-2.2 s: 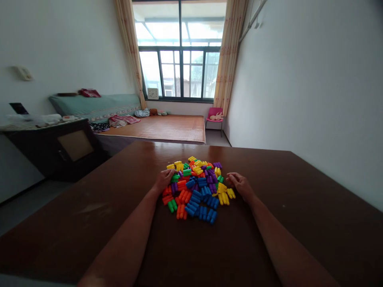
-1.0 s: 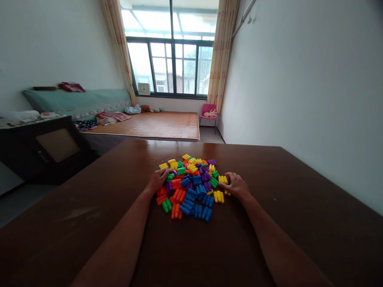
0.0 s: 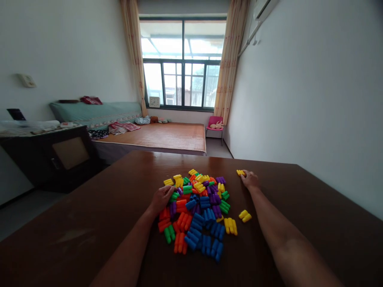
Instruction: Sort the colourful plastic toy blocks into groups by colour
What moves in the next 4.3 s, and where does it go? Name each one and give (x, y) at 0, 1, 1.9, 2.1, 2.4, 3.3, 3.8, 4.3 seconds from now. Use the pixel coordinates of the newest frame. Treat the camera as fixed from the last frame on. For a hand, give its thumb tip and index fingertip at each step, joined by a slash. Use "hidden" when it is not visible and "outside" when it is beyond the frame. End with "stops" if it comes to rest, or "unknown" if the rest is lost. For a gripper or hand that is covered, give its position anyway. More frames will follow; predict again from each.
yellow toy block: (245, 216) (249, 217) (253, 175) (250, 172) stops
yellow toy block: (221, 188) (221, 188) (221, 188) (221, 188) (221, 188) (234, 175) (231, 169) (235, 169)
right hand: (243, 175)/(244, 171) (260, 224)/(247, 212) (254, 178)/(254, 176) (253, 176)/(250, 172) (253, 175)/(249, 168) (236, 178)/(235, 175) (230, 177)/(229, 171) (219, 174)/(217, 172)

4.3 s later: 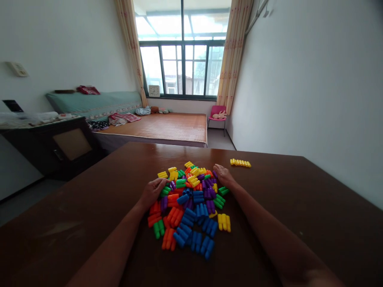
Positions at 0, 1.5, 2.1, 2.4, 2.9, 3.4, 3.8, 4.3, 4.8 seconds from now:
yellow toy block: hidden (181, 180) (181, 180) (181, 180) (182, 176) (247, 168) (244, 170) stops
right hand: (216, 167)/(214, 165) (236, 171)/(234, 167) (239, 167)/(238, 162) (206, 173)/(203, 167) (187, 181)/(185, 173) (251, 165)/(251, 164) (248, 167)/(249, 168) (226, 164)/(225, 162) (195, 172)/(193, 167)

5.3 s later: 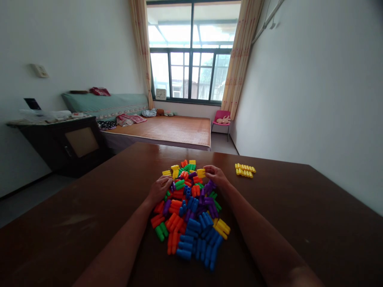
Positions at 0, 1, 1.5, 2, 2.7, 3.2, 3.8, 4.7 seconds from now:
yellow toy block: (201, 173) (199, 162) (232, 166) (260, 169) (244, 166) stops
left hand: (173, 179)/(175, 182) (178, 184)/(179, 181) (178, 183)/(178, 180) (178, 184)/(178, 180) (178, 183)/(178, 181) (178, 184)/(180, 180) (171, 180)/(174, 174) (167, 178)/(172, 176)
right hand: (204, 174)/(203, 169) (201, 166)/(201, 159) unknown

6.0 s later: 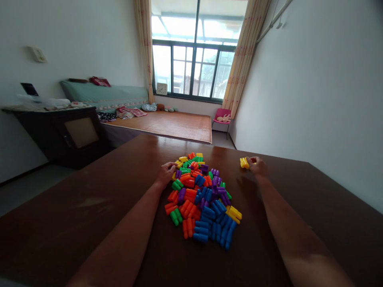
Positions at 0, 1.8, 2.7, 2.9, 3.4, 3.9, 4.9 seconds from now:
yellow toy block: hidden (238, 139) (252, 165) (251, 166) (252, 165) (250, 165) (248, 163)
right hand: (245, 158)/(248, 160) (241, 141)/(242, 138) (254, 168)/(253, 162) (253, 169)/(252, 165) (256, 165)/(255, 164) (257, 167)/(253, 163) (248, 173)/(239, 168)

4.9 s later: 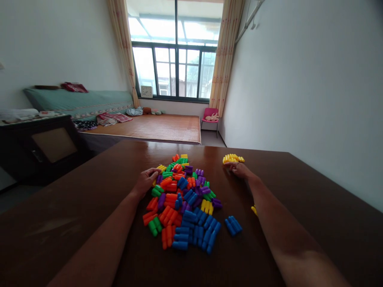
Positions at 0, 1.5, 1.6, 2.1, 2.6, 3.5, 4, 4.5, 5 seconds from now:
yellow toy block: (254, 210) (242, 159) (239, 157) (234, 159) (235, 159) hidden hidden hidden hidden
yellow toy block: (207, 207) (207, 207) (207, 207) (207, 207) (207, 207) (207, 207) (211, 179) (228, 170) (240, 164)
right hand: (234, 170)/(226, 166) (239, 163)/(243, 158) (238, 159)/(241, 155) (235, 161)/(234, 156) (235, 156)/(233, 153) (211, 210)/(202, 204) (216, 180)/(213, 175) unknown

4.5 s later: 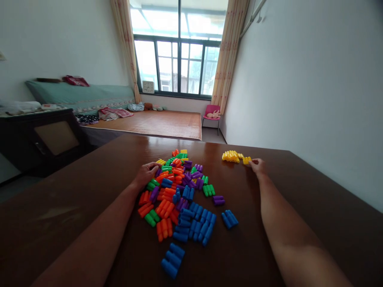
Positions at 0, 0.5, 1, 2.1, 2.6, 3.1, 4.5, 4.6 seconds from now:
yellow toy block: (227, 166) (239, 160) (242, 162) stops
purple toy block: (197, 175) (197, 175) (192, 176) (231, 169) (227, 173) stops
purple toy block: hidden hidden hidden (197, 188) (196, 190) (237, 167) (233, 173) (233, 173)

